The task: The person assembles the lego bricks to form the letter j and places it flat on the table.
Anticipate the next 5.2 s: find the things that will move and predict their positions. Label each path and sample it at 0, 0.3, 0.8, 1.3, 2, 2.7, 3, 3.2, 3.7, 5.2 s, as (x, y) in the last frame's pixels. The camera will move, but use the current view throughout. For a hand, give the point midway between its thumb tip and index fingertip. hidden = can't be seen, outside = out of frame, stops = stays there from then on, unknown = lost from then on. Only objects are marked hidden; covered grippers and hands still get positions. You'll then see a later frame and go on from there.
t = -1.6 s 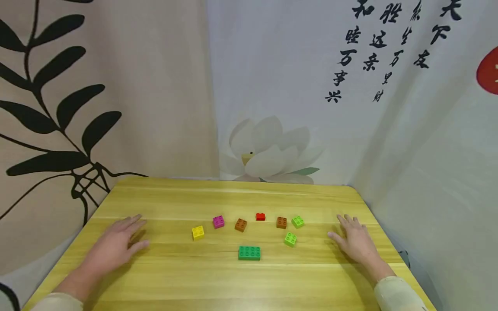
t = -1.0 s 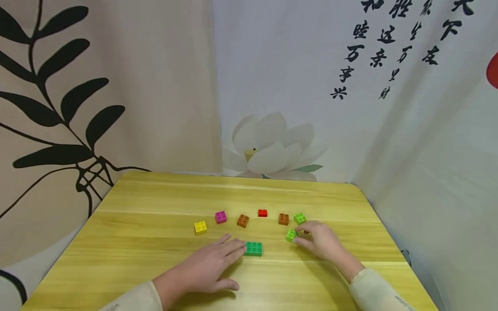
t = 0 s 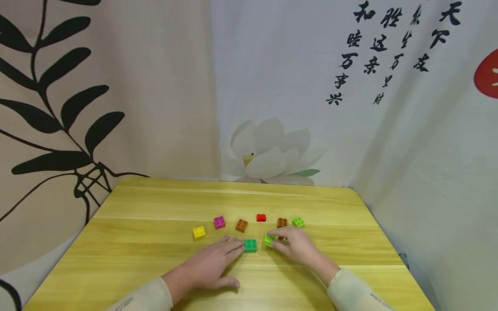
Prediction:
lime green square lego brick: (269, 240) (259, 243) stops
yellow square lego brick: (198, 232) (198, 232) (198, 232) (198, 232) (198, 232) (199, 232) (199, 231) (200, 231) (208, 234) (236, 242)
right hand: (265, 239) (254, 241) (251, 242) stops

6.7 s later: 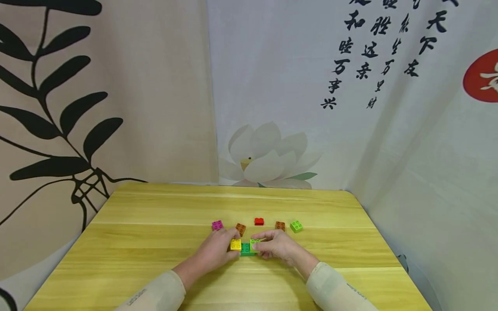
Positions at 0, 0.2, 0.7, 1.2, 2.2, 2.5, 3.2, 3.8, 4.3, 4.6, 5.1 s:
brown square lego brick: (280, 226) (280, 226) (280, 226) (280, 226) (280, 226) (280, 226) (274, 233) (256, 237) (255, 241) stops
left hand: (235, 247) (235, 247) (234, 247) (234, 247) (240, 250) (247, 259) (248, 260) (246, 258) (245, 242) (250, 241) (249, 244)
right hand: (247, 242) (247, 242) (247, 242) (246, 242) (270, 230) (277, 229) (269, 235) (254, 236) (250, 236) stops

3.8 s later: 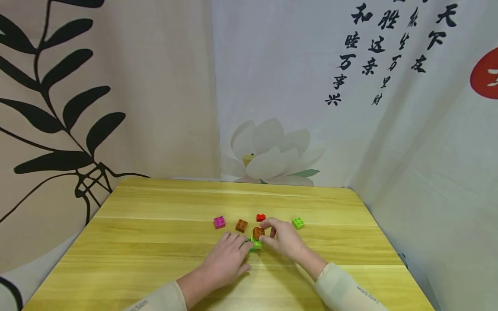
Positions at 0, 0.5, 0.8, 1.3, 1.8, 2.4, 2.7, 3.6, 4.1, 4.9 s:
lime green square lego brick: (297, 223) (297, 223) (297, 223) (297, 223) (297, 223) (297, 223) (297, 223) (285, 223) (255, 232) (253, 234)
left hand: (247, 254) (247, 239) (252, 238) (251, 240) (249, 243) (250, 243) (251, 241) (249, 241) stops
right hand: (256, 232) (252, 233) (252, 231) (250, 233) (249, 236) (248, 235) (251, 233) (280, 222) (250, 232) (247, 233)

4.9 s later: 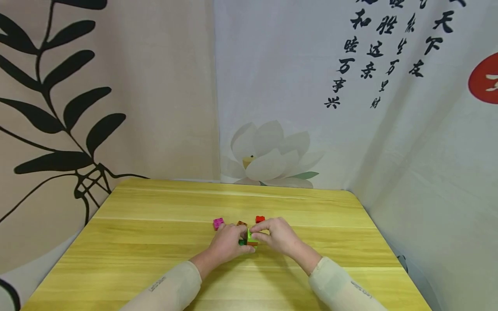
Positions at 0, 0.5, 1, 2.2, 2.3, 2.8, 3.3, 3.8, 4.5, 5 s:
brown square lego brick: (242, 224) (242, 224) (242, 224) (242, 225) (242, 225) (247, 225) (266, 221) (272, 223) (258, 224) (255, 229)
left hand: (247, 246) (247, 245) (248, 241) (231, 244) (232, 244) (231, 245) (233, 243) (244, 235) (248, 236) (249, 237)
right hand: (246, 234) (246, 235) (254, 220) (241, 225) (240, 226) (245, 224) (263, 222) (270, 224) (256, 225) (252, 231)

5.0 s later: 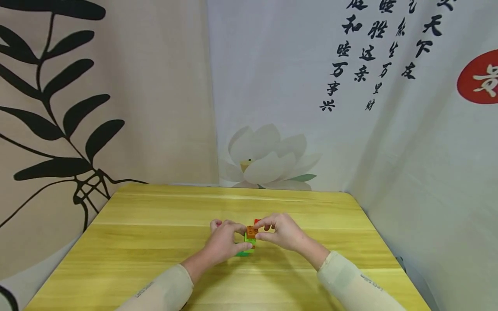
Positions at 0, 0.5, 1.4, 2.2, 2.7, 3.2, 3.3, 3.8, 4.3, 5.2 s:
left hand: (247, 239) (247, 240) (246, 242) (246, 241) (245, 240) (239, 229) (227, 219) (214, 225) stops

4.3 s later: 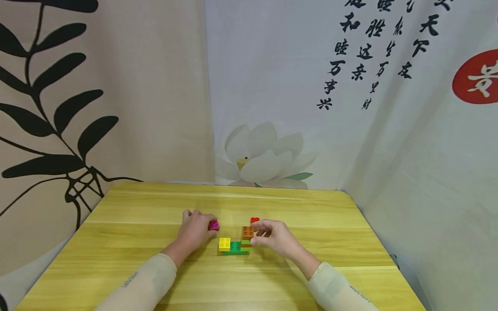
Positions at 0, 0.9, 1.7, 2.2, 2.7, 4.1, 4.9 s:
magenta square lego brick: (213, 225) (212, 227) (212, 226) (213, 226) (232, 219) (248, 229) (247, 231)
left hand: (213, 227) (212, 227) (212, 227) (212, 227) (230, 220) (245, 228) (244, 232)

